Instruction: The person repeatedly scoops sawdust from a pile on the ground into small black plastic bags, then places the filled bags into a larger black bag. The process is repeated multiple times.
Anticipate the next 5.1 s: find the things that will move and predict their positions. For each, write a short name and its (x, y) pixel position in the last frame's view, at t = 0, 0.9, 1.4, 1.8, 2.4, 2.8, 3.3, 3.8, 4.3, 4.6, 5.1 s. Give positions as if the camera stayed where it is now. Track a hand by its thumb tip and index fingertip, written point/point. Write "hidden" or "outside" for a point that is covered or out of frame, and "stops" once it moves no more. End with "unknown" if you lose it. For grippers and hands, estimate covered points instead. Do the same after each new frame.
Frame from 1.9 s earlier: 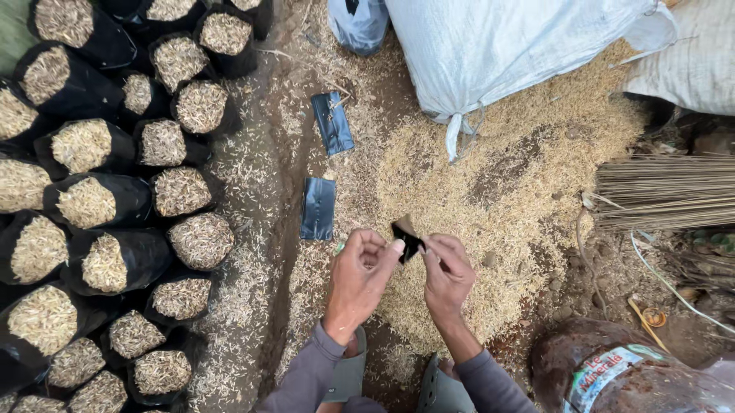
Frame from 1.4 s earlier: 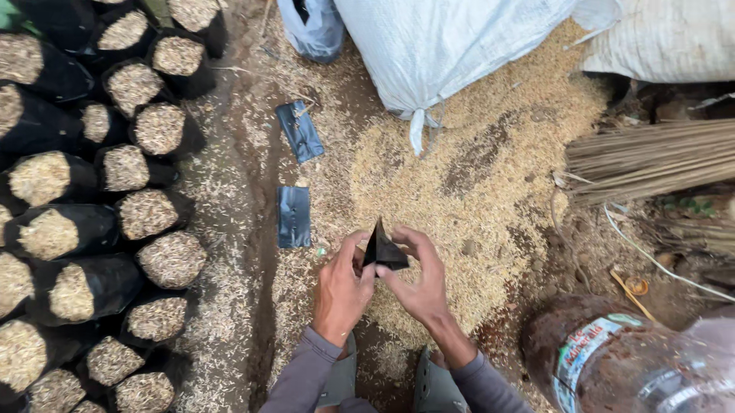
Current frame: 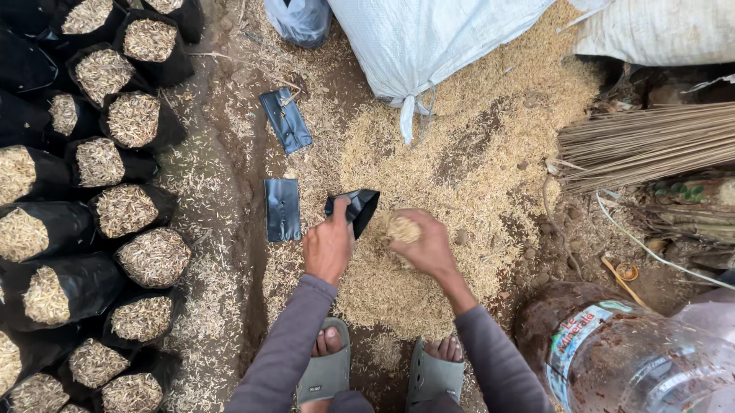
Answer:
small black plastic bag: (357, 210) (392, 216) (395, 221) (401, 227) (399, 233) (399, 232) (392, 239) stops
left hand: (343, 225)/(341, 203) (388, 239)/(385, 231) (385, 238)/(383, 232) (384, 253)/(380, 225) (379, 253)/(380, 226) (389, 238)/(386, 226) (393, 257)/(390, 247) (388, 264)/(390, 255) (372, 265)/(390, 258) (386, 270)/(381, 261) (380, 244)/(372, 231)
right hand: (395, 248)/(395, 219) (431, 231)/(415, 226) (403, 234)/(418, 222) (411, 242)/(413, 224) (397, 242)/(391, 228) (404, 234)/(404, 224) (388, 298)/(422, 243) (425, 246)/(424, 222) (397, 251)/(407, 222) (401, 249)/(402, 221) (417, 230)/(415, 220)

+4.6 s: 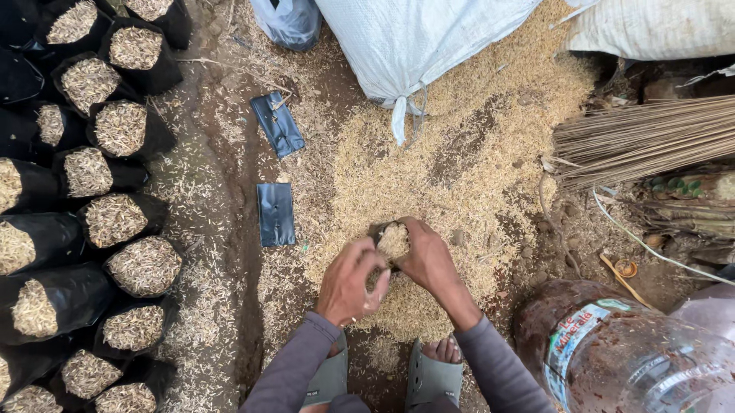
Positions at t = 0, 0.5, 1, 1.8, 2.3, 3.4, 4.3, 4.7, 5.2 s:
small black plastic bag: (390, 243) (391, 242) (385, 251) (374, 241) outside outside outside hidden hidden
small black plastic bag: hidden hidden hidden hidden hidden hidden (379, 257) (420, 251) (405, 261)
small black plastic bag: (276, 215) (276, 215) (276, 215) (276, 215) (276, 215) (276, 215) (366, 269) (295, 239) (295, 239)
left hand: (384, 272)/(379, 263) (378, 246)/(370, 233) (374, 252)/(363, 244) (345, 257)/(335, 238) outside (265, 364)/(258, 351) (361, 278)/(369, 273) (378, 294)/(386, 285) (395, 278)/(391, 273)
right hand: (399, 250)/(400, 222) (415, 231)/(413, 221) (381, 252)/(387, 225) (385, 253)/(386, 224) (377, 251)/(367, 233) (289, 263)/(270, 254) (397, 271)/(398, 269) (442, 263)/(447, 253) (422, 287)/(425, 263)

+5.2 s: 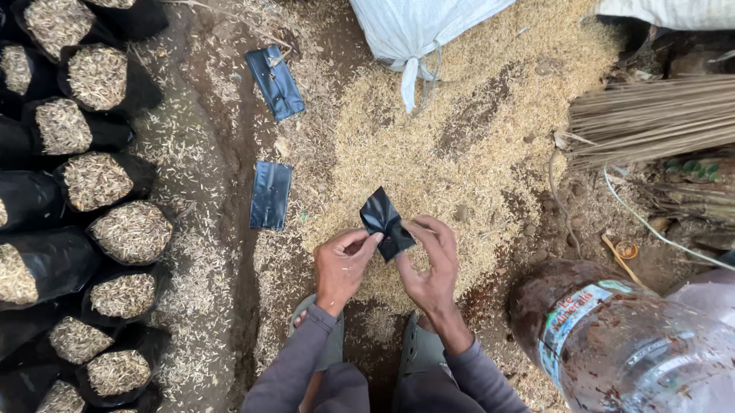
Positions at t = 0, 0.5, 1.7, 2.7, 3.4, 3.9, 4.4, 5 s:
small black plastic bag: (386, 224) (388, 226) (400, 217) (401, 209) (345, 204) (347, 194) (386, 192) (386, 196)
left hand: (375, 241)/(372, 236) (388, 243)/(381, 241) (396, 234)/(378, 209) (381, 226)/(382, 205) (330, 203)/(322, 190) (341, 196)/(335, 183) (379, 201)/(375, 187) (384, 213)/(383, 201)
right hand: (402, 251)/(406, 226) (399, 233)/(394, 230) (416, 213)/(418, 209) (401, 230)/(404, 222) (391, 156)/(401, 123) (382, 275)/(367, 234) (418, 234)/(453, 213) (415, 217)/(419, 203)

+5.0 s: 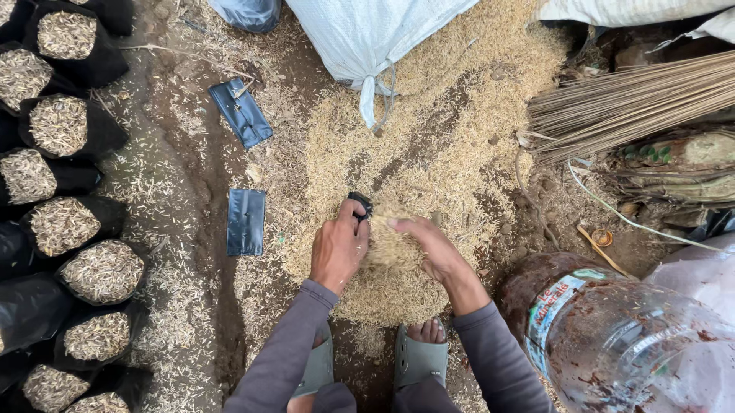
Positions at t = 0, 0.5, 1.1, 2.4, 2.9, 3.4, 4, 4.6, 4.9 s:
small black plastic bag: (361, 209) (363, 208) (352, 216) (347, 219) (347, 220) (346, 214) (339, 213) (329, 221) (320, 219)
left hand: (360, 225)/(358, 213) (367, 227)/(361, 218) (340, 218)/(330, 208) (332, 235)/(324, 219) (344, 239)/(340, 219) (322, 241)/(333, 223) (328, 242)/(334, 226) (335, 223)/(316, 201) (317, 212)/(305, 198)
right hand: (390, 226)/(395, 212) (401, 228)/(399, 207) (392, 265)/(395, 232) (359, 218)/(366, 194) (366, 251)/(377, 217) (374, 227)/(369, 200) (351, 220)/(360, 182) (346, 223)/(357, 208) (347, 220)/(347, 201)

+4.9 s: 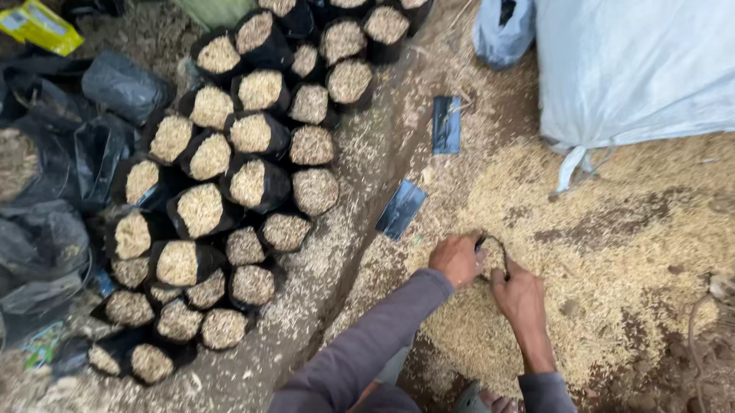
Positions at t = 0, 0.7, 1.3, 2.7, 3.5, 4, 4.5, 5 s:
small black plastic bag: (490, 258) (362, 78) hidden (399, 83) (399, 83) (399, 83) hidden hidden
small black plastic bag: (446, 124) (446, 124) (446, 124) (488, 257) (443, 291) (466, 315) (495, 311) (482, 302)
left hand: (487, 250)/(480, 233) (317, 59)/(330, 67) (291, 10)/outside (497, 259)/(499, 253) (461, 279)/(462, 274) (476, 295)/(481, 290) (511, 320)/(505, 333) (499, 302)/(504, 317)
right hand: (502, 273)/(508, 258) (511, 292)/(513, 274) (515, 297)/(514, 294) (522, 296)/(537, 269) (486, 297)/(497, 278) (504, 309)/(498, 304) (538, 311)/(552, 300) (526, 324)/(525, 320)

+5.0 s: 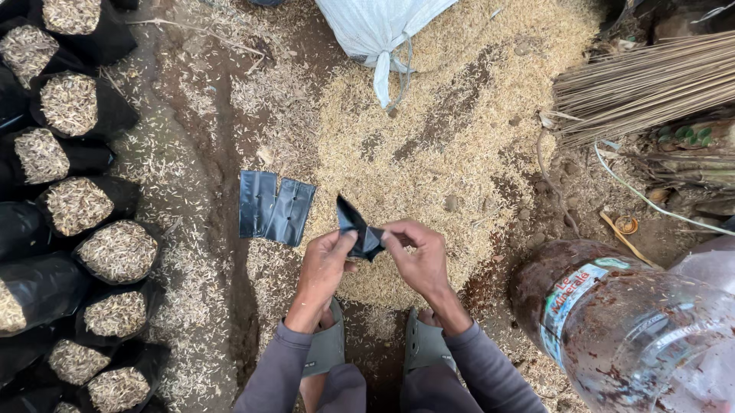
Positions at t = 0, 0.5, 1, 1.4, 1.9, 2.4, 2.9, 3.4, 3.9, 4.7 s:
small black plastic bag: (359, 232) (368, 228) (366, 244) (374, 255) (385, 223) (389, 238) (381, 229) (380, 223) (397, 207) (406, 212)
left hand: (353, 234)/(366, 243) (359, 238)/(352, 245) (344, 238)/(348, 226) (352, 240)/(354, 226) (395, 257)/(395, 243) (375, 261)/(376, 252) (367, 231)/(360, 229) (366, 212)/(361, 208) (386, 211)/(383, 201) (392, 214)/(390, 208)
right hand: (386, 237)/(383, 234) (388, 237)/(390, 239) (453, 214)/(453, 202) (499, 191)/(506, 186) (400, 248)/(392, 245) (402, 255)/(404, 255) (398, 220)/(414, 170) (408, 240)/(406, 217) (414, 251)/(412, 224) (410, 229)/(417, 208)

